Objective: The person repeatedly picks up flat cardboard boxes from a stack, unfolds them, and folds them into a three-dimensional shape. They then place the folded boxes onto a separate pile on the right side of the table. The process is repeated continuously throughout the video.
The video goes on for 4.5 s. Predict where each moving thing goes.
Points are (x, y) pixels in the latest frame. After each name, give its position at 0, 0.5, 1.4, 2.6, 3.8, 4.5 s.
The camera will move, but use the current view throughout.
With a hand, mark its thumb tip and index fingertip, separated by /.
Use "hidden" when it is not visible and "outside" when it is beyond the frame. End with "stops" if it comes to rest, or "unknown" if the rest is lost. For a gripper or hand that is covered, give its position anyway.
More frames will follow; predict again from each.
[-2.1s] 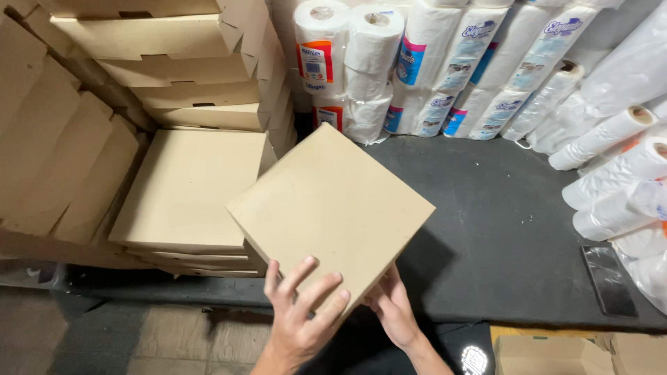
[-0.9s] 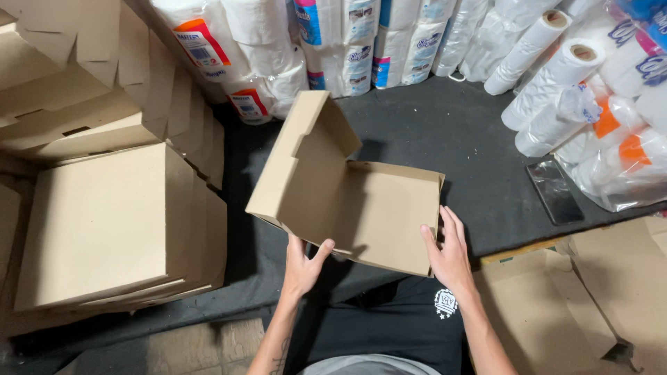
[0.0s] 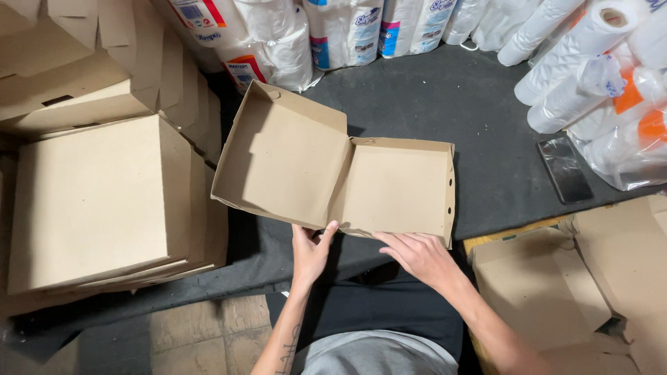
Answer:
brown cardboard clamshell box: (336, 172) (409, 168) (408, 168) (382, 154) (384, 153) (383, 148)
left hand: (335, 225)/(312, 210) (335, 253)/(335, 244) (307, 232)/(312, 225) (393, 226)/(379, 203) (336, 189)/(337, 189) (335, 189)/(342, 181)
right hand: (386, 246)/(379, 236) (443, 217)/(436, 222) (325, 226)/(332, 226) (420, 251)/(435, 246) (489, 236)/(489, 231) (359, 194)/(360, 195)

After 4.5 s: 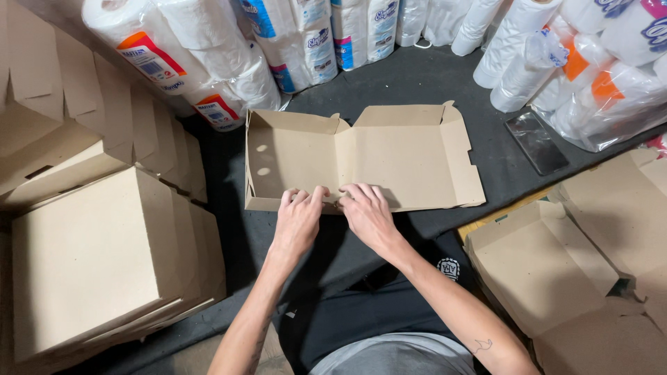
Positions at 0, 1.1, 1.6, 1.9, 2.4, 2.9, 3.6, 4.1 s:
brown cardboard clamshell box: (356, 158) (341, 143) (321, 124) (323, 126) (326, 127) (333, 145) (574, 312) (584, 324)
left hand: (319, 206)/(324, 198) (298, 254)/(295, 254) (341, 256)/(323, 235) (329, 251)/(317, 237) (322, 249)/(310, 232) (382, 284)/(382, 273) (421, 307)/(428, 301) (392, 293)/(396, 286)
right hand: (343, 207)/(344, 207) (410, 165)/(420, 180) (376, 233)/(385, 227) (378, 230)/(377, 227) (369, 245)/(378, 232) (410, 233)/(404, 246) outside outside

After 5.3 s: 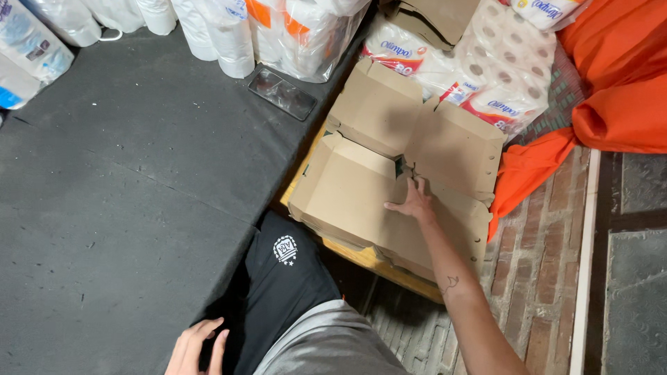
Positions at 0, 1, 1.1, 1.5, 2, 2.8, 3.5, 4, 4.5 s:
brown cardboard clamshell box: (388, 208) (386, 216) (386, 217) (385, 213) (381, 214) (383, 215) (383, 214) (386, 217) (349, 227)
left hand: (225, 328)/(222, 320) (227, 334)/(228, 321) (229, 333)/(229, 320) (225, 337)/(225, 325) (223, 337)/(225, 326) (228, 331)/(231, 325) (245, 319)/(249, 313) (247, 322)/(252, 313) outside
right hand: (386, 206)/(410, 179) (371, 266)/(391, 213) (374, 262)/(391, 211) (359, 246)/(389, 204) (325, 240)/(294, 198) (356, 195)/(358, 181) (446, 263)/(463, 219) (424, 296)/(429, 243) (295, 279)/(284, 262)

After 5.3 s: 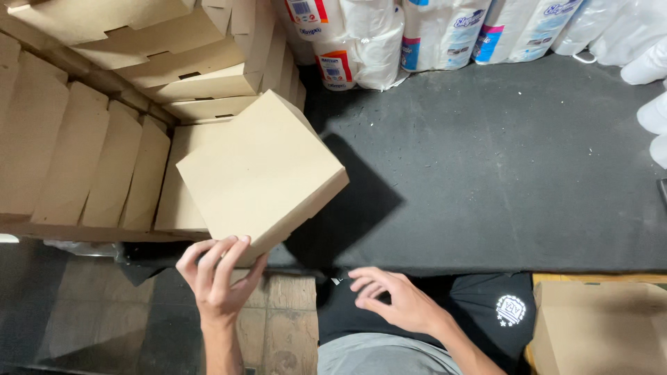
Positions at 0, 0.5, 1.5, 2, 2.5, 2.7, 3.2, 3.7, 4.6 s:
brown cardboard clamshell box: (261, 177) (401, 201) (465, 219) (473, 215) (427, 171) (426, 177) (427, 173) (491, 170) (503, 175)
left hand: (261, 245)/(242, 236) (403, 274)/(399, 266) (458, 299)/(444, 256) (416, 253)/(412, 195) (408, 229)/(383, 190) (414, 240)/(390, 207) (412, 236)/(378, 198) (385, 229)/(351, 194) (368, 214)/(376, 212)
right hand: (359, 300)/(349, 277) (436, 248)/(441, 227) (489, 262)/(526, 240) (499, 247)/(546, 219) (460, 244)/(469, 230) (444, 243)/(449, 246) (461, 244)/(457, 236) (500, 226)/(501, 234) (417, 225)/(416, 227)

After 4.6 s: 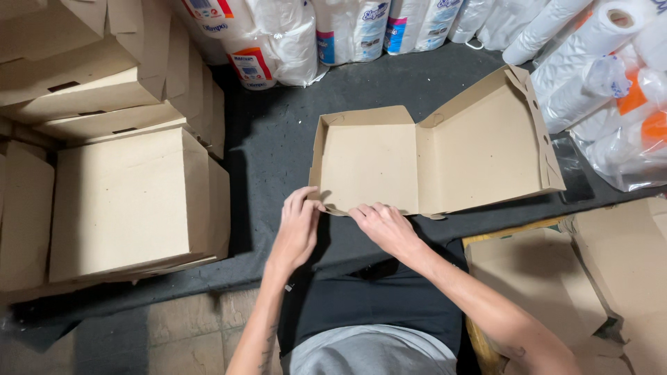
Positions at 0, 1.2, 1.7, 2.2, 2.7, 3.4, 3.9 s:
brown cardboard clamshell box: (429, 156) (418, 146) (408, 143) (401, 153) (402, 155) (391, 111) (387, 105)
left hand: (313, 213)/(320, 210) (411, 204)/(399, 194) (361, 168)/(362, 167) (360, 193)/(358, 192) (343, 197)/(339, 195) (389, 268)/(372, 234) (366, 230)/(356, 203)
right hand: (362, 216)/(361, 217) (435, 225)/(438, 223) (501, 246)/(503, 239) (383, 200)/(387, 195) (409, 220)/(409, 217) (452, 154)/(467, 132) (424, 210)/(428, 208)

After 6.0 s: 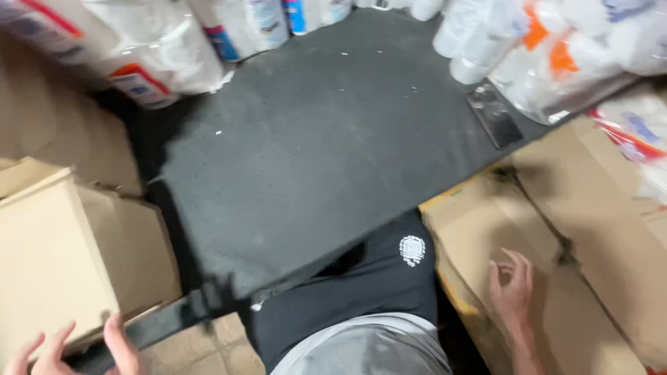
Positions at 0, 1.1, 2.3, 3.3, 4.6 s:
brown cardboard clamshell box: (52, 266) (234, 215) (284, 168) (278, 174) (360, 149)
left hand: (116, 310)/(83, 321) (254, 298)/(229, 291) (292, 245)/(251, 220) (284, 238)/(249, 222) (257, 245)/(259, 240)
right hand: (495, 267)/(506, 252) (277, 251)/(273, 225) (345, 221)/(347, 204) (320, 233)/(318, 233) (291, 235)/(295, 233)

